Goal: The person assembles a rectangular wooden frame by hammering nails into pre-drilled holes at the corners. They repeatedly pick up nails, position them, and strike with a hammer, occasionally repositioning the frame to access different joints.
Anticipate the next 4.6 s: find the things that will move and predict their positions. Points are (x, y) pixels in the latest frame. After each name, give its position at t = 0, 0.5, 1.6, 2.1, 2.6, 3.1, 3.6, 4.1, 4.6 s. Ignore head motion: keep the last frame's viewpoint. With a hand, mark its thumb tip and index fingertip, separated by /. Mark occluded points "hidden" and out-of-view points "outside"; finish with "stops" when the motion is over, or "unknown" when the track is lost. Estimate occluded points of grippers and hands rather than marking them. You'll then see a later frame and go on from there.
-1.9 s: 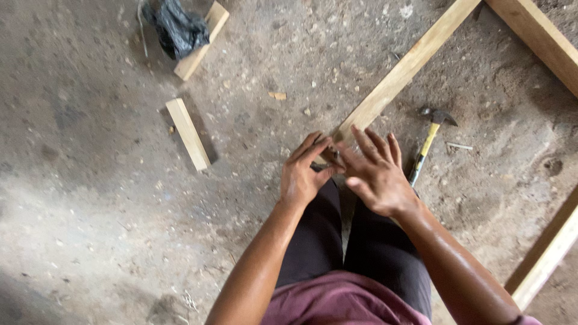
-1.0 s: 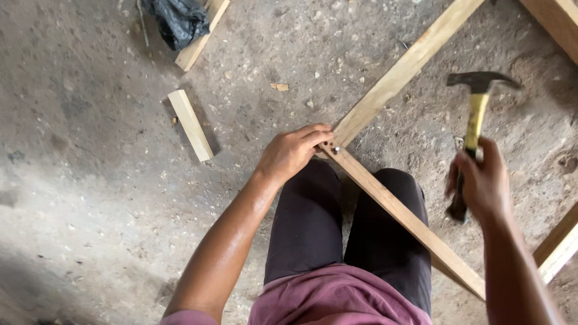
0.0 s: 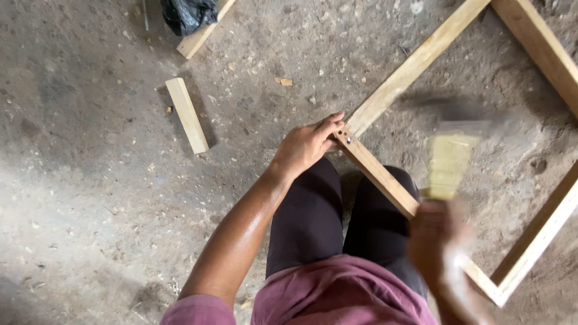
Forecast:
claw hammer with yellow and black handle: (447, 167) (485, 189) (393, 130) (388, 131) (467, 121) (454, 101) stops
rectangular wooden frame: (417, 63) (415, 66) (429, 53) (429, 51) (425, 57) stops
black plastic bag: (190, 14) (190, 14) (190, 14) (190, 14) (190, 14) (190, 14) (190, 14) (217, 25) (286, 65)
short reddish wood slat with a hole: (207, 27) (207, 27) (207, 27) (207, 27) (207, 27) (207, 27) (207, 27) (225, 25) (256, 49)
left hand: (333, 145)/(338, 123) (332, 146)/(337, 129) (352, 146)/(339, 125) (348, 144)/(334, 120) (285, 148)/(265, 122) (410, 28)/(396, 25) (337, 9)/(329, 2) (255, 63)/(252, 62) (272, 77)/(272, 63)
right hand: (417, 207)/(410, 205) (435, 215)/(429, 209) (369, 167)/(384, 164) (374, 164)/(377, 155) (446, 144)/(452, 151) (416, 113)/(466, 89) (424, 119)/(476, 92) unknown

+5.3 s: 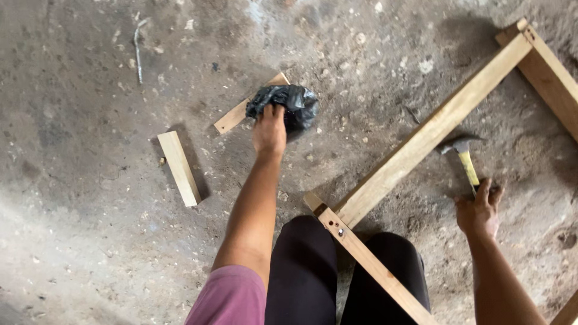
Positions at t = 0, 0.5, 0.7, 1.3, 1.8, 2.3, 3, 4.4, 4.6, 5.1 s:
claw hammer with yellow and black handle: (469, 169) (469, 169) (470, 173) (458, 252) (402, 284) (390, 288) (424, 293) (408, 292) (416, 324) outside
long steel nail: hidden (253, 128) (269, 148) (327, 221) (329, 216) (330, 214) (330, 218) (341, 213) (342, 213) hidden
left hand: (280, 119)/(281, 107) (250, 129)/(248, 125) (283, 202)/(282, 204) (321, 227)/(323, 220) (323, 219)/(321, 212) (324, 218)/(323, 213) (325, 219)/(326, 216) (339, 217)/(339, 210) stops
right hand: (454, 191)/(496, 168) (458, 193)/(488, 172) (469, 192)/(486, 188) (436, 276)/(444, 254) (396, 295)/(408, 268) (382, 303)/(395, 276) (397, 297)/(412, 276) (398, 307)/(411, 277) (400, 320)/(414, 291) (409, 322)/(420, 300)

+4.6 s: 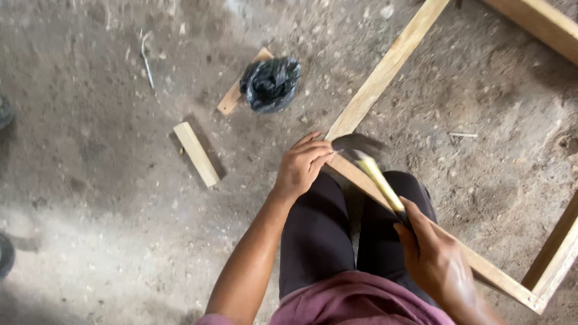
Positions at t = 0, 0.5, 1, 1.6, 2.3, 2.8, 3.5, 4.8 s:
claw hammer with yellow and black handle: (381, 183) (420, 184) (403, 178) (382, 176) (395, 177) (401, 182) (375, 139) (373, 141)
long steel nail: (333, 153) hidden hidden (332, 153) (332, 156) (332, 156) (288, 142) (296, 160)
left hand: (331, 155)/(331, 150) (328, 156)/(329, 151) (328, 157)/(329, 152) (327, 157)/(331, 153) (328, 155)/(330, 157) (329, 157)/(331, 154) (291, 143)/(290, 142) (338, 169)/(322, 143)
right hand: (397, 226)/(405, 198) (407, 227)/(412, 205) (404, 221)/(415, 199) (399, 224)/(407, 199) (409, 224)/(415, 200) (406, 222)/(414, 212) (367, 189)/(375, 162) (368, 190)/(378, 171)

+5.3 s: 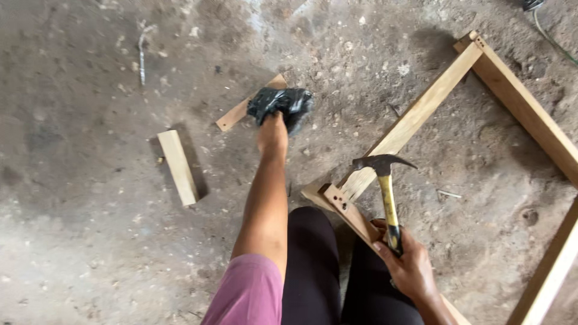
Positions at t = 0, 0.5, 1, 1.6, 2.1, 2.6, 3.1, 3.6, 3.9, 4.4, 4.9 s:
claw hammer with yellow and black handle: (388, 203) (386, 207) (380, 199) (376, 193) (376, 192) (376, 190) (376, 191) (376, 190) (377, 194) (374, 216) (466, 271)
steel nail: hidden hidden (260, 126) (327, 199) (334, 192) (339, 191) (337, 194) stops
left hand: (280, 117)/(282, 113) (275, 136)/(271, 130) (260, 123)/(258, 123) (317, 202)/(322, 201) (325, 188)/(321, 185) (329, 190)/(328, 185) (328, 196)/(322, 191) (317, 209)/(321, 160) (327, 217)/(317, 175) (338, 203)/(314, 172) (337, 204)/(321, 174)
right hand: (376, 244)/(381, 224) (371, 247)/(382, 239) (369, 244)/(375, 223) (363, 238)/(373, 216) (361, 237)/(371, 217) (362, 236)/(371, 216) (362, 237)/(371, 215) (362, 236)/(372, 215) (378, 232)/(386, 220) (394, 262)/(404, 250) (414, 281)/(420, 274)

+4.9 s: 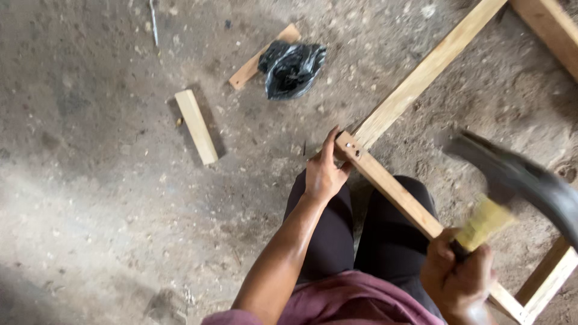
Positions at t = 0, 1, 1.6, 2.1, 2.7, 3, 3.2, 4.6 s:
claw hammer with yellow and black handle: (486, 217) (427, 166) (415, 164) (415, 162) (408, 158) (406, 155) (400, 156) (422, 170)
long steel nail: (304, 147) hidden hidden (306, 148) (347, 144) (341, 138) (339, 138) (346, 143)
left hand: (352, 160)/(335, 128) (308, 151)/(299, 148) (303, 152)/(302, 149) (307, 152)/(302, 151) (350, 144)/(349, 141) (345, 140)/(344, 139) stops
right hand: (429, 228)/(436, 222) (415, 195)/(414, 208) (405, 196)/(410, 206) (403, 196)/(409, 207) (399, 191)/(408, 202) (399, 190)/(406, 200) (404, 198)/(409, 201) (413, 217)/(425, 224)

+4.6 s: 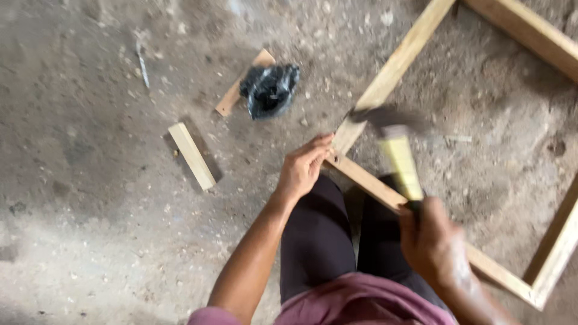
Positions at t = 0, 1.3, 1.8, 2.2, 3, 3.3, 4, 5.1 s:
claw hammer with yellow and black handle: (402, 165) (368, 170) (362, 179) (387, 160) (385, 141) (385, 141) (379, 139) (370, 138)
left hand: (327, 152)/(330, 148) (321, 153)/(322, 150) (322, 152)/(321, 148) (278, 134)/(283, 132) (345, 164)/(322, 145) (344, 162)/(323, 144) (339, 162)/(316, 139) (298, 142)/(292, 148)
right hand: (401, 212)/(414, 217) (384, 209)/(403, 210) (379, 215)/(400, 219) (379, 200)/(402, 203) (378, 194)/(387, 177) (375, 191)/(386, 176) (370, 189)/(381, 175) (360, 182)/(372, 174)

